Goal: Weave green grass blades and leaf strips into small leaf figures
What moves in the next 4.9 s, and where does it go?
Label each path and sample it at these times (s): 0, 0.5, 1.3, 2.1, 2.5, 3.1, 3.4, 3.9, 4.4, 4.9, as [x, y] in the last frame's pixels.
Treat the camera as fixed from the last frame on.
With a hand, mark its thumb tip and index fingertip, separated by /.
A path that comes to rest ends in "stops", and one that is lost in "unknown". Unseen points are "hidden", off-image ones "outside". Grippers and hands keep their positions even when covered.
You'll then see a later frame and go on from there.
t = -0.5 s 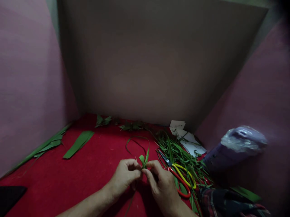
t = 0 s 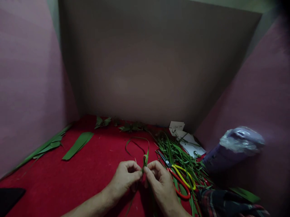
left hand: [143, 172]/[140, 175] [144, 172]/[139, 175] [145, 172]/[139, 177] [147, 172]/[142, 179] stops
right hand: [146, 167]/[147, 173] [146, 168]/[146, 176] [146, 169]/[147, 177] [148, 165]/[148, 174] [150, 164]/[150, 174] [153, 163]/[150, 164] [151, 161]/[148, 162] [152, 161]/[152, 165] [153, 157]/[152, 164] [150, 162]/[150, 163]

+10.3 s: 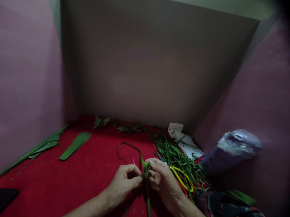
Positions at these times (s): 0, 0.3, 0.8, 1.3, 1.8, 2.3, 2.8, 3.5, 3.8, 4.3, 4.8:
partly woven green leaf figure: [146, 169] [146, 170] [146, 169] [144, 169] [143, 164] [143, 165] [141, 163] [141, 164] stops
left hand: [145, 178]/[140, 181] [145, 178]/[140, 180] [145, 178]/[140, 180] [146, 177]/[142, 182] [142, 171]/[138, 176] [142, 173]/[138, 176] [141, 169]/[138, 173] [142, 170]/[138, 174] stops
right hand: [151, 161]/[149, 164] [152, 162]/[150, 162] [152, 164]/[151, 164] [147, 168]/[147, 165] [143, 171]/[146, 171] [143, 173]/[144, 175] [145, 167]/[146, 171] [142, 175]/[143, 178] [142, 174]/[145, 180] [143, 175]/[146, 174] [145, 175]/[147, 178]

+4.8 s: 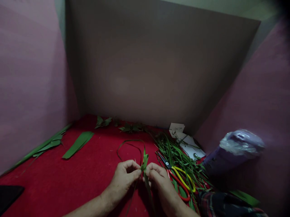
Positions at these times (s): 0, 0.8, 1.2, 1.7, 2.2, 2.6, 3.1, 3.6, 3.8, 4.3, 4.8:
left hand: [145, 170]/[141, 174] [144, 170]/[139, 172] [142, 170]/[139, 171] [145, 175]/[141, 176] [143, 171]/[140, 173] [141, 168]/[138, 170] [143, 170]/[139, 171] [147, 180]/[144, 181] [147, 181]/[143, 181] [144, 175]/[141, 178] [136, 175]/[139, 181]
right hand: [147, 174]/[149, 177] [142, 173]/[146, 178] [145, 169]/[147, 169] [151, 167]/[146, 158] [150, 165]/[147, 166] [138, 176]/[142, 179] [140, 173]/[145, 178] [153, 163]/[150, 163] [152, 161]/[150, 165] [153, 167]/[148, 163] [149, 170]/[153, 177]

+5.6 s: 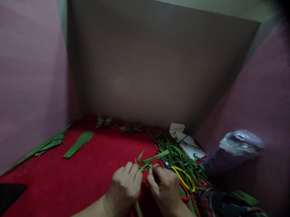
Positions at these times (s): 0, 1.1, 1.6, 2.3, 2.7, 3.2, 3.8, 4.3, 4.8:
partly woven green leaf figure: [145, 168] [141, 160] [141, 162] [145, 163] [144, 162] [143, 163] [144, 163] [143, 166] [145, 165]
left hand: [139, 174]/[140, 177] [141, 164]/[137, 168] [141, 165]/[139, 169] [145, 169]/[141, 175] [144, 168]/[142, 173] [142, 166]/[141, 171] [146, 168]/[143, 175] [143, 167]/[141, 172] [145, 170]/[144, 174]
right hand: [152, 170]/[152, 177] [140, 178]/[140, 188] [141, 172]/[143, 182] [147, 166]/[148, 172] [145, 167]/[147, 174] [143, 170]/[147, 177] [145, 167]/[148, 174] [142, 176]/[147, 179] [144, 168]/[146, 175]

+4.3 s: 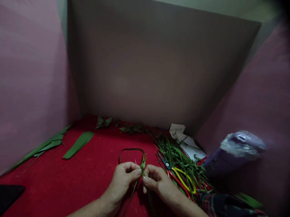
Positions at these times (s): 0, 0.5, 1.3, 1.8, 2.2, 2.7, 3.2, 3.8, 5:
right hand: [142, 178]/[147, 181] [144, 169]/[146, 177] [143, 171]/[146, 178] [141, 176]/[146, 182] [142, 171]/[147, 176] [141, 174]/[147, 179] [142, 171]/[145, 174] [143, 173]/[146, 177] [144, 170]/[148, 176]

